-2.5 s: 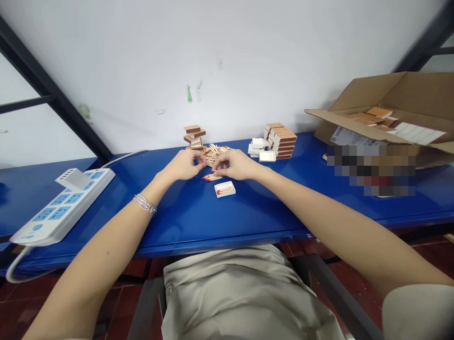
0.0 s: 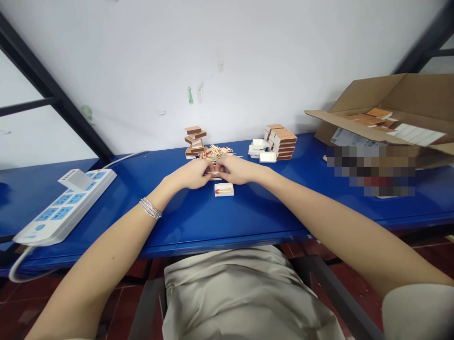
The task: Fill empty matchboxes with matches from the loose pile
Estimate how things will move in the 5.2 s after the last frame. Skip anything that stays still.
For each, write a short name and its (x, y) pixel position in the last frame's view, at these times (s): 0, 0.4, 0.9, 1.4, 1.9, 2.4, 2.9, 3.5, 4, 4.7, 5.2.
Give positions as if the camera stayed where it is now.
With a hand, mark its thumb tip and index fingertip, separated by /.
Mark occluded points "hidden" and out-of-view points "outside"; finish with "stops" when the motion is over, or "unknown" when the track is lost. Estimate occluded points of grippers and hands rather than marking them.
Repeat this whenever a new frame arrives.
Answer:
small bunch of matches: (216, 175) (220, 178) (222, 185) (224, 189) hidden hidden hidden hidden hidden hidden hidden
small bunch of matches: hidden hidden hidden (215, 176) (215, 176) (214, 177) (215, 177) (216, 176) (217, 175) (224, 177) (225, 184)
left hand: (214, 176)/(211, 177) (221, 182)/(217, 181) (221, 188)/(220, 186) (216, 178)/(216, 176) (215, 183)/(208, 171) (214, 183)/(208, 174) (216, 182)/(211, 176) (215, 179)/(211, 180) (215, 177)/(212, 180) (223, 184)/(217, 184) (226, 187)/(222, 185)
right hand: (217, 176)/(220, 176) (223, 182)/(225, 181) (229, 181)/(228, 179) (233, 172)/(228, 171) (217, 182)/(217, 171) (217, 182)/(215, 175) (217, 181)/(215, 175) (218, 179)/(218, 179) (218, 178)/(219, 178) (225, 183)/(226, 182) (234, 187)/(230, 185)

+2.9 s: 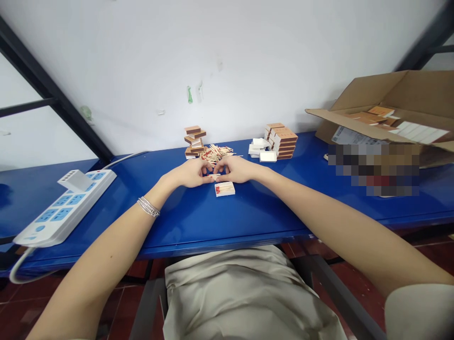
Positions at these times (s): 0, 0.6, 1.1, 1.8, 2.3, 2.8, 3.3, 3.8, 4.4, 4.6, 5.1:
small bunch of matches: (215, 177) (216, 176) (217, 175) (224, 177) (225, 184) (224, 185) (224, 185) (224, 188) hidden hidden hidden
left hand: (216, 182)/(211, 176) (215, 179)/(211, 180) (215, 177)/(211, 180) (223, 183)/(217, 184) (226, 187)/(222, 185) (215, 189)/(213, 186) (217, 187)/(214, 183) (218, 186)/(216, 183) (211, 180)/(209, 177) (210, 181)/(212, 179) (213, 180)/(213, 181)
right hand: (217, 181)/(215, 175) (218, 179)/(218, 178) (218, 178)/(219, 177) (224, 183)/(226, 182) (234, 187)/(230, 185) (233, 189)/(231, 187) (233, 185)/(231, 182) (231, 191)/(231, 188) (227, 199)/(221, 184) (223, 179)/(224, 172) (222, 179)/(219, 179)

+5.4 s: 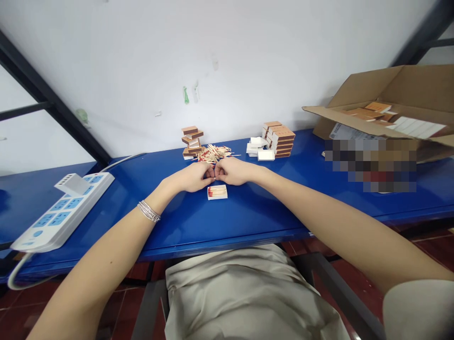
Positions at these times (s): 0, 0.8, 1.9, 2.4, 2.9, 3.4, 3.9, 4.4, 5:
white matchbox tray: (217, 192) (217, 192) (217, 192) (217, 192) (215, 190) (217, 182) (219, 162) (221, 153) (218, 154)
orange matchbox sleeve: (189, 129) (189, 129) (189, 129) (189, 129) (188, 126) (194, 155) (197, 152) (197, 155) (200, 165)
left hand: (212, 180)/(211, 180) (209, 164)/(208, 169) (205, 167)/(208, 163) (202, 150)/(195, 149) (194, 125)/(182, 118) (204, 165)/(200, 146) (200, 165)/(192, 147) (199, 163)/(196, 153) (198, 155)/(208, 161)
right hand: (220, 180)/(219, 180) (224, 179)/(221, 181) (257, 152)/(255, 148) (228, 190)/(220, 176) (218, 203)/(210, 181) (219, 194)/(214, 174) (218, 173)/(218, 155) (219, 164)/(220, 147) (216, 165)/(218, 147)

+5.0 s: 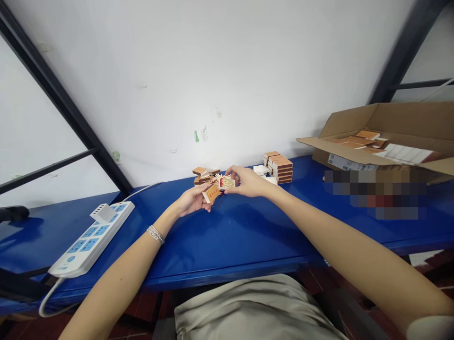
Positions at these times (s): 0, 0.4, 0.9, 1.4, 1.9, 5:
white matchbox tray: (227, 183) (226, 186) (226, 187) (224, 191) (223, 193) hidden
left hand: (210, 185)/(218, 190) (209, 186)/(217, 192) (204, 179)/(215, 190) (201, 177)/(213, 188) (204, 177)/(215, 192) (207, 177)/(218, 193)
right hand: (226, 193)/(227, 177) (225, 196)/(224, 180) (223, 197)/(224, 183) (222, 201)/(221, 189) (220, 203)/(219, 189) (216, 197)/(216, 187)

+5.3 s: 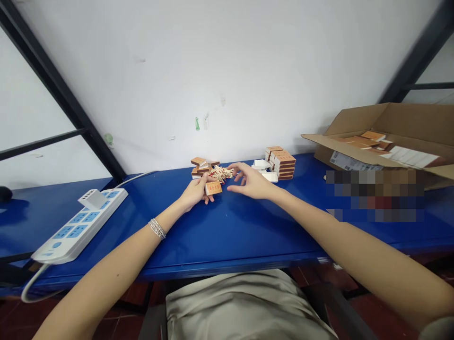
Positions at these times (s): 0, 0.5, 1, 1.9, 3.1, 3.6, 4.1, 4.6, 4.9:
orange matchbox sleeve: (214, 188) (218, 191) (243, 156) (293, 185) hidden hidden (289, 182) stops
white matchbox tray: (271, 177) (271, 177) (271, 177) (271, 177) (268, 177) (265, 179) (259, 182) (263, 184) (263, 184)
left hand: (209, 173)/(218, 183) (215, 180)/(216, 184) (213, 177)/(213, 179) (219, 191)/(217, 184) (210, 186)/(207, 184) (211, 189)/(210, 186) (220, 196)/(222, 193) (216, 194)/(219, 190) (211, 190)/(213, 189)
right hand: (228, 189)/(227, 170) (224, 200)/(222, 186) (245, 167)/(250, 155) (297, 192)/(297, 184) (267, 179)/(274, 176) (267, 183)/(265, 183) (253, 186)/(251, 183) (223, 190)/(225, 190) (225, 194)/(226, 195)

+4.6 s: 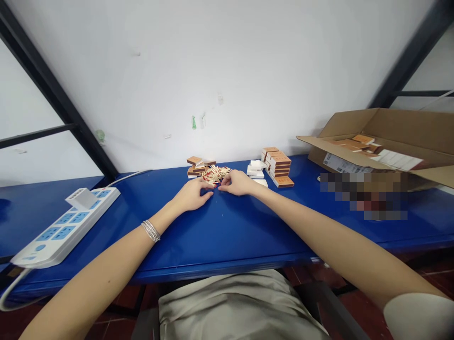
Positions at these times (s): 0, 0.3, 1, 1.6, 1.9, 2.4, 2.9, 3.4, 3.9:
red-tipped match: hidden hidden hidden hidden hidden (212, 183) (212, 183) (218, 201) (220, 202)
left hand: (212, 193)/(216, 189) (207, 189)/(209, 187) (206, 187)/(210, 185) (207, 187)/(207, 188) (207, 189)/(207, 189) (214, 184)/(211, 185) (208, 186)/(208, 184) stops
right hand: (219, 189)/(222, 189) (222, 193)/(222, 194) (225, 192)/(223, 195) (224, 190)/(221, 190) (223, 190)/(219, 190) (213, 185)/(214, 186) (219, 187)/(217, 188) (222, 191)/(216, 191) (223, 201)/(221, 202)

